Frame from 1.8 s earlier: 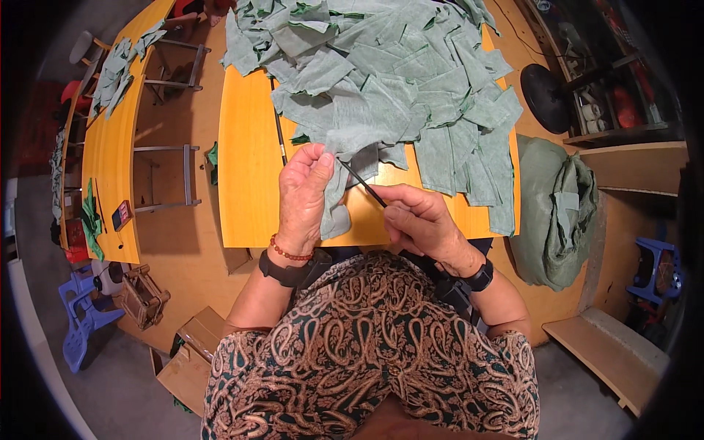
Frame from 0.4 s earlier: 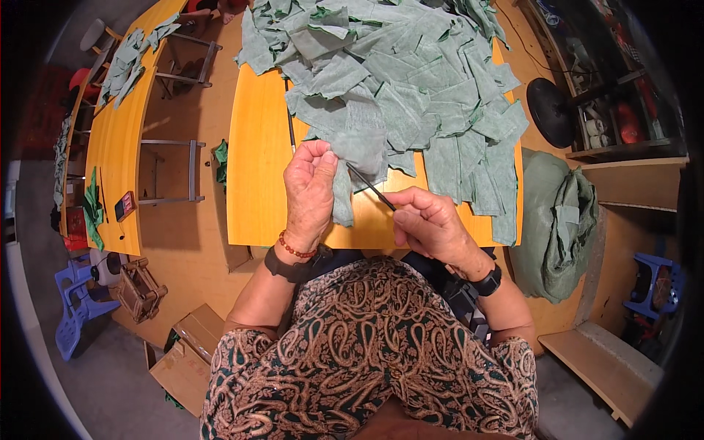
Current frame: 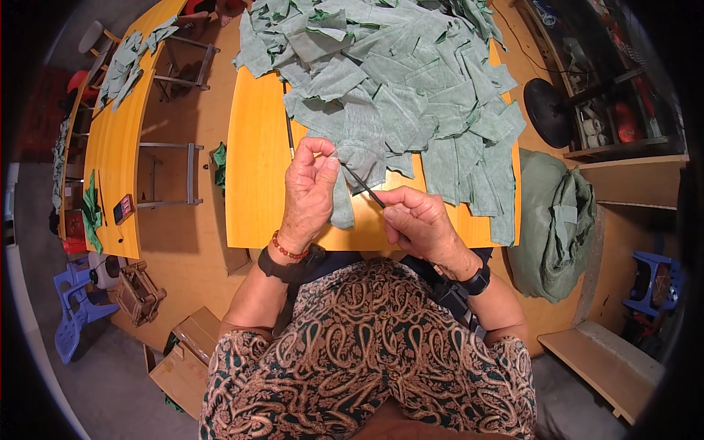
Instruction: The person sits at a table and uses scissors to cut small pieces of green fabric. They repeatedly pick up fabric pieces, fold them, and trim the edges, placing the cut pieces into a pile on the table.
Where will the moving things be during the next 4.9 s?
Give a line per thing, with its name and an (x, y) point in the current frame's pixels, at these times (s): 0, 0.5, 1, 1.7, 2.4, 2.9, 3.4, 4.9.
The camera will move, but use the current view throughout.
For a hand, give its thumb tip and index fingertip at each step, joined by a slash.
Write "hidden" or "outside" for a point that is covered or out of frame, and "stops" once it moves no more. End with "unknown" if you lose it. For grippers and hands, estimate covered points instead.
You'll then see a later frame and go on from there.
thin black rod: (381, 203) (367, 205) (394, 200) (377, 207) (386, 208) (358, 187) (389, 206) (383, 204)
left hand: (337, 160)/(335, 152) (325, 162)/(322, 157) (330, 161)/(327, 151) (348, 180)/(336, 172) (338, 162)/(334, 159) (345, 175)/(335, 168) (336, 162)/(332, 156) (349, 173)/(345, 171)
right hand: (387, 212)/(372, 200) (368, 205)/(353, 195) (403, 208)/(386, 193) (381, 213)/(367, 203) (392, 215)/(377, 204) (363, 194)/(358, 189) (399, 213)/(387, 206) (389, 209)/(378, 205)

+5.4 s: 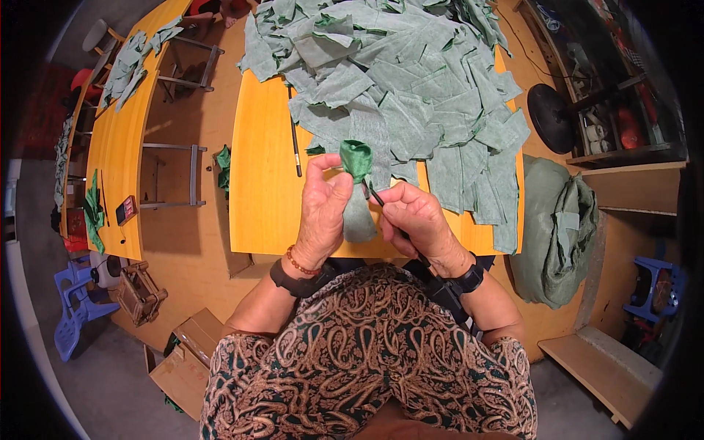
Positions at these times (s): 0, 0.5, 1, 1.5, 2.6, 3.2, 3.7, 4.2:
thin black rod: (382, 205) (395, 204) (408, 227) (394, 224) (395, 207) (400, 210) (404, 212) (406, 212)
sewn fabric strip with shiny green side: (357, 184) (374, 189) (354, 180) (354, 184) (371, 185) (373, 184) (379, 183) (383, 185)
left hand: (349, 175)/(350, 172) (370, 186)/(368, 175) (331, 154)/(346, 151) (337, 153)/(344, 162) (356, 179)/(368, 181) (362, 177)/(362, 177) (375, 192)/(379, 178) (383, 201)/(387, 189)
right hand: (387, 209)/(376, 202) (400, 210)/(388, 196) (418, 242)/(407, 228) (402, 231)/(391, 223) (402, 208)/(389, 207) (408, 218)/(393, 212) (413, 218)/(400, 213) (414, 214)/(407, 206)

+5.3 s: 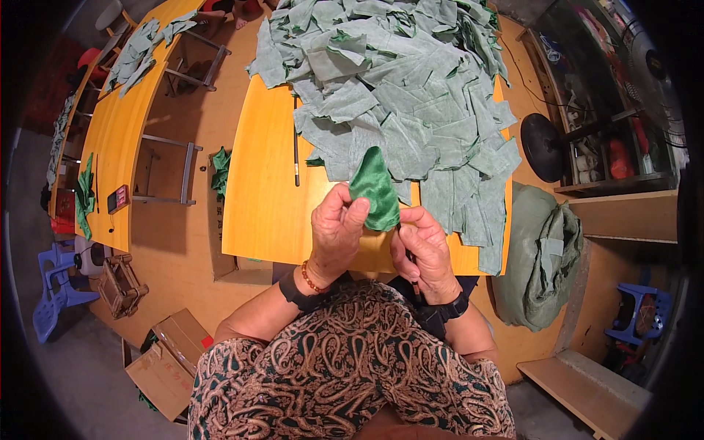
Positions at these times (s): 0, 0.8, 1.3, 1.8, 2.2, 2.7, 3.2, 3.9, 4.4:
thin black rod: (398, 228) (393, 239) (397, 227) (436, 215) (441, 194) (420, 193) (467, 173) (449, 229) (393, 236)
sewn fabric strip with shiny green side: (376, 194) (367, 208) (375, 202) (376, 186) (377, 198) (409, 204) (396, 198) (360, 219) (363, 214)
left hand: (363, 202)/(363, 204) (360, 193)/(363, 192) (361, 202)/(368, 196) (348, 165)/(363, 138) (329, 174)/(359, 151) (405, 220)/(406, 207) (379, 202)/(374, 191) (346, 188)/(346, 179) (347, 185)/(348, 175)
right hand: (407, 229)/(399, 218) (405, 241)/(392, 236) (406, 227)/(396, 221) (425, 226)/(419, 202) (421, 211)/(423, 202) (427, 209)/(431, 194) (434, 189)/(443, 159) (417, 260)/(408, 226) (396, 249)/(383, 224)

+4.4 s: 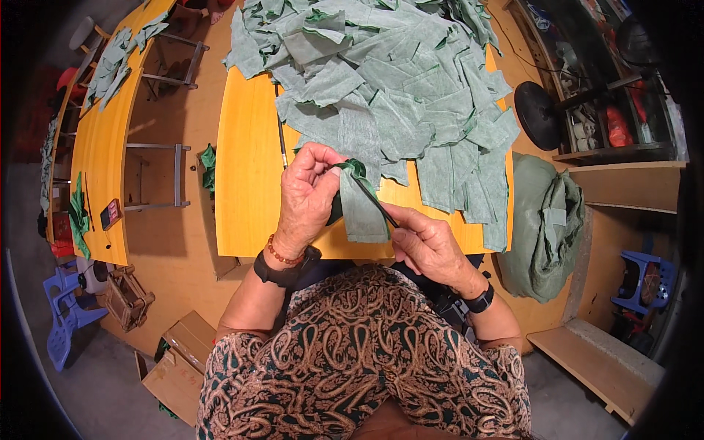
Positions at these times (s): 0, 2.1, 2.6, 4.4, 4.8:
thin black rod: (392, 221) (377, 220) (367, 216) (386, 218) (381, 204)
sewn fabric strip with shiny green side: (359, 201) (340, 179) (334, 173) (343, 167) (359, 175)
left hand: (339, 171)/(339, 162) (328, 178)/(327, 176) (334, 177)/(322, 163) (342, 172)/(334, 167) (370, 204)/(364, 202)
right hand: (397, 234)/(380, 209) (389, 230)/(372, 216) (379, 221)/(363, 204) (399, 227)/(382, 208) (390, 206)/(378, 195)

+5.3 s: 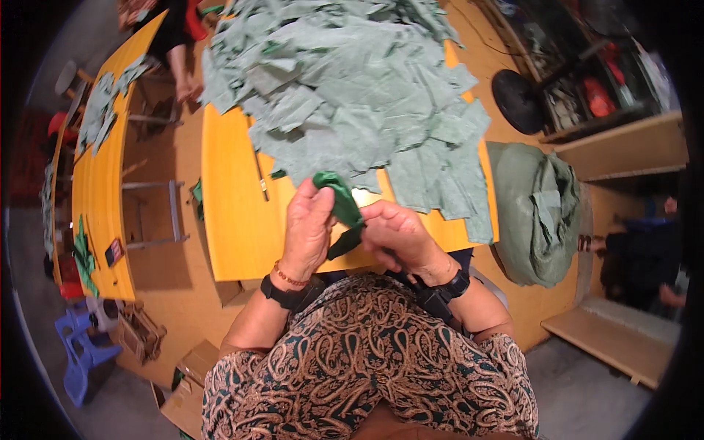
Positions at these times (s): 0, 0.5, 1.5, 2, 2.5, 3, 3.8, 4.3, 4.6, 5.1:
thin black rod: hidden hidden (396, 235) (386, 245) (397, 239) (372, 235) stops
sewn fabric strip with shiny green side: (342, 209) (401, 208) (390, 209) (378, 212) (386, 212) (364, 243) stops
pale green fabric piece: (547, 205) (547, 205) (547, 205) (547, 205) (538, 213) (546, 180) (333, 208) (347, 190) (357, 199) (370, 202)
small black thread snips: hidden hidden (462, 174) (462, 174) (462, 174) (462, 174) (462, 174) (467, 168) (481, 174) (401, 185)
left hand: (323, 189)/(326, 179) (335, 191)/(335, 174) (324, 178)/(329, 180) (318, 185)/(324, 187) (332, 178)/(333, 179) (311, 166)/(289, 147) (316, 150)/(342, 149) (327, 166)/(329, 170) (352, 181)/(348, 179) (370, 190)/(364, 188)
right hand: (369, 227)/(359, 219) (367, 234)/(361, 214) (511, 198)/(518, 188) (536, 210)/(543, 200) (559, 203)/(562, 197) (576, 161)/(572, 126) (465, 161)/(469, 152) (464, 177)/(468, 159) (478, 171)/(465, 162) (409, 171)/(405, 202)

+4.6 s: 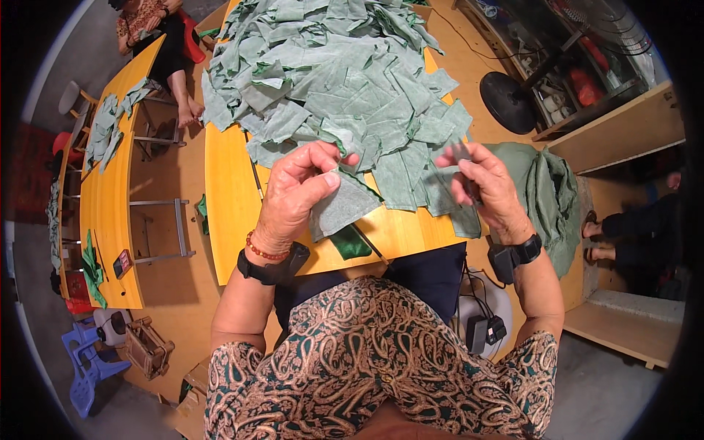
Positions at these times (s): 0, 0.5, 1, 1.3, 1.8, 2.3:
pale green fabric piece: (341, 196) (354, 198) (352, 200) (347, 196) (310, 146) (365, 149)
small black thread snips: (462, 167) (379, 179) (373, 178) (362, 169) (424, 143) (500, 178)
left hand: (335, 179)/(332, 177) (352, 186)/(347, 185) (352, 187)/(345, 184) (344, 182)/(339, 178) (294, 115)/(290, 116) (347, 168)/(349, 119)
right hand: (460, 165)/(447, 159) (387, 167)/(387, 197) (377, 167)/(374, 190) (371, 160)/(361, 181) (422, 124)/(397, 139) (500, 167)/(481, 167)

